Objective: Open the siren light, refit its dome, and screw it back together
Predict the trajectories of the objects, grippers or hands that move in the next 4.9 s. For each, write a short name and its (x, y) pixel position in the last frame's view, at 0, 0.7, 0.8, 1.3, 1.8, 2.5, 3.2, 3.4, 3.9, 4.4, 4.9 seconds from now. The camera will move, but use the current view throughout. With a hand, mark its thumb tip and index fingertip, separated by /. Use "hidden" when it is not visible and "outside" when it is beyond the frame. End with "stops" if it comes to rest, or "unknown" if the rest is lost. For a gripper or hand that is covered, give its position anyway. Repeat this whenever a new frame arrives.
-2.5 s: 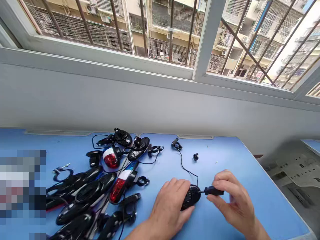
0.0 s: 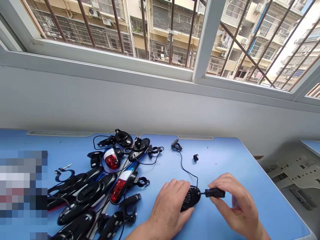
black siren light base with wired switch: (190, 197) (188, 196) (186, 193) (179, 183) (181, 184) (187, 184) (198, 182) (196, 179) (191, 179) (186, 174) (189, 178)
red, white and blue dome: hidden hidden hidden hidden hidden (187, 177) hidden hidden hidden (187, 186) (189, 187)
black-handled screwdriver: (213, 193) (224, 188) (222, 180) (201, 208) (203, 215) stops
left hand: (187, 206)/(191, 198) (186, 206)/(189, 196) (184, 203)/(187, 194) (181, 188)/(183, 178) (182, 192)/(182, 178) (184, 184)/(192, 180) (191, 176)/(198, 175) (189, 183)/(193, 181) (197, 192)/(197, 179) (192, 185)/(193, 175) (194, 191)/(196, 178)
right hand: (216, 196)/(217, 188) (224, 186)/(230, 180) (224, 180)/(228, 176) (202, 201)/(200, 202) (197, 183)/(189, 177) (199, 178)/(193, 183) (203, 181)/(199, 179) (204, 175)/(198, 176) (199, 191)/(193, 176) (196, 192)/(192, 179) (194, 194)/(191, 181)

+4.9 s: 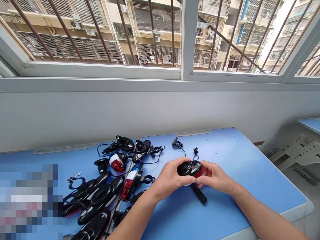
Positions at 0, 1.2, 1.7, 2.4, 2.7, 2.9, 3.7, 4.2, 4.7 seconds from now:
black siren light base with wired switch: (189, 169) (185, 166) (196, 171) (208, 172) (210, 170) (211, 172) (211, 169) (209, 167) (209, 166)
red, white and blue dome: (193, 178) hidden (174, 167) stops
left hand: (195, 179)/(196, 167) (190, 174)/(190, 164) (200, 180)/(199, 164) (208, 170)/(211, 176) (209, 173)/(212, 168) (208, 179)/(214, 171) (207, 176)/(212, 165) (207, 173)/(211, 163) (207, 173)/(210, 165)
right hand: (195, 182)/(192, 172) (190, 176)/(189, 171) (204, 167)/(199, 165) (220, 166)/(212, 160) (222, 161)/(216, 165) (223, 165)/(218, 165) (222, 164)/(216, 160) stops

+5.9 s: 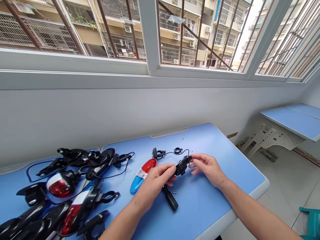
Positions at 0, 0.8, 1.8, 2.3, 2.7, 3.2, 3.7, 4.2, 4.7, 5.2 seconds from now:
black siren light base with wired switch: (181, 167) (180, 167) (171, 167) (166, 162) (166, 163) (167, 163) (169, 167) (172, 174) (165, 187) (162, 190)
small screw: hidden hidden (190, 162) (180, 175) stops
small screw: (174, 193) (174, 193) (174, 193) (174, 193) (174, 193) (174, 193) (185, 175) (193, 161) hidden hidden
left hand: (178, 167)/(182, 170) (179, 173)/(183, 164) (169, 172)/(173, 166) (165, 169)/(169, 161) (165, 168)/(168, 161) (165, 168)/(170, 164) (168, 172)/(171, 163) (169, 182)/(173, 172) (157, 203)/(164, 182) (156, 207)/(165, 192)
right hand: (193, 160)/(189, 157) (191, 162)/(190, 161) (195, 160)/(192, 161) (180, 208)/(180, 194) (179, 203)/(178, 205) (175, 197)/(169, 195) (186, 177)/(184, 184) (198, 161)/(195, 163) (175, 159)/(172, 159) (178, 160)/(175, 162)

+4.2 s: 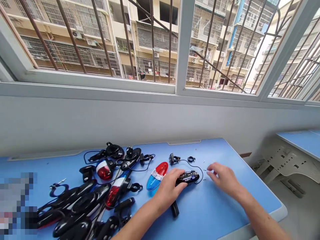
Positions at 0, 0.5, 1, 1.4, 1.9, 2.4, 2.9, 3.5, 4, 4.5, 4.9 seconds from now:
black siren light base with wired switch: (187, 177) (180, 188) (179, 188) (178, 192) (178, 191) (175, 190) (180, 191) (181, 191) (180, 192) (176, 187) (174, 186)
red, white and blue dome: (157, 176) (157, 176) (157, 176) (157, 176) (157, 176) (157, 176) (158, 179) (161, 178) (162, 177) (161, 169) (174, 158)
left hand: (184, 184)/(188, 176) (173, 201)/(180, 183) (174, 201)/(182, 190) (177, 204)/(180, 207) (175, 203)/(177, 199) (172, 200)/(178, 188) (180, 208)/(179, 185) (179, 204)/(178, 188) (178, 204)/(179, 187) (171, 197)/(176, 181) (168, 194)/(172, 177)
right hand: (210, 170)/(207, 172) (191, 164)/(188, 164) (193, 165)/(190, 167) (196, 168)/(194, 167) (184, 173)/(181, 166) (168, 170)/(165, 162) (156, 179)/(152, 171) unknown

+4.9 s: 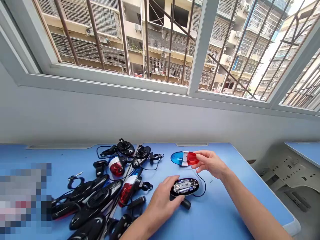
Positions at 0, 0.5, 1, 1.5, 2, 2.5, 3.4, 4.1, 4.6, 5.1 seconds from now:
black siren light base with wired switch: (185, 187) (184, 188) (183, 191) (183, 192) (183, 193) (182, 193) (183, 191) (187, 187) stops
red, white and blue dome: (185, 159) (191, 170) (186, 183) (186, 184) (187, 184) (184, 186) (183, 185) (185, 179) (186, 180) (187, 182)
left hand: (180, 194)/(183, 178) (176, 197)/(175, 173) (176, 197)/(178, 178) (177, 197)/(179, 177) (178, 196)/(179, 179) (178, 196)/(180, 176) (182, 193)/(185, 177) (182, 185)/(184, 176) (184, 182)/(187, 178) (183, 188)/(186, 177)
right hand: (194, 154)/(190, 155) (202, 171)/(196, 166) (198, 186)/(191, 176) (195, 189)/(190, 176) (196, 188)/(191, 175) (195, 190)/(190, 176) (195, 189)/(190, 176) (198, 188)/(192, 173) (200, 190)/(193, 177) (200, 191)/(195, 174)

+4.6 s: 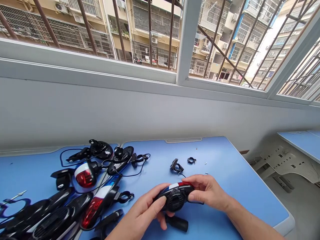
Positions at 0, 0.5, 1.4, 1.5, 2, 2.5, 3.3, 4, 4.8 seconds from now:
left hand: (169, 194)/(175, 185) (168, 202)/(173, 184) (168, 197)/(175, 183) (168, 199)/(174, 183) (166, 211)/(174, 180) (169, 200)/(175, 182) (170, 204)/(177, 186) (169, 206)/(176, 191) (169, 207)/(175, 191)
right hand: (189, 202)/(181, 184) (189, 202)/(184, 180) (191, 197)/(185, 181) (189, 193)/(183, 182) (183, 189)/(178, 190) (191, 180)/(188, 172) (207, 177)/(206, 184) (191, 185)/(186, 192) (189, 185)/(182, 192)

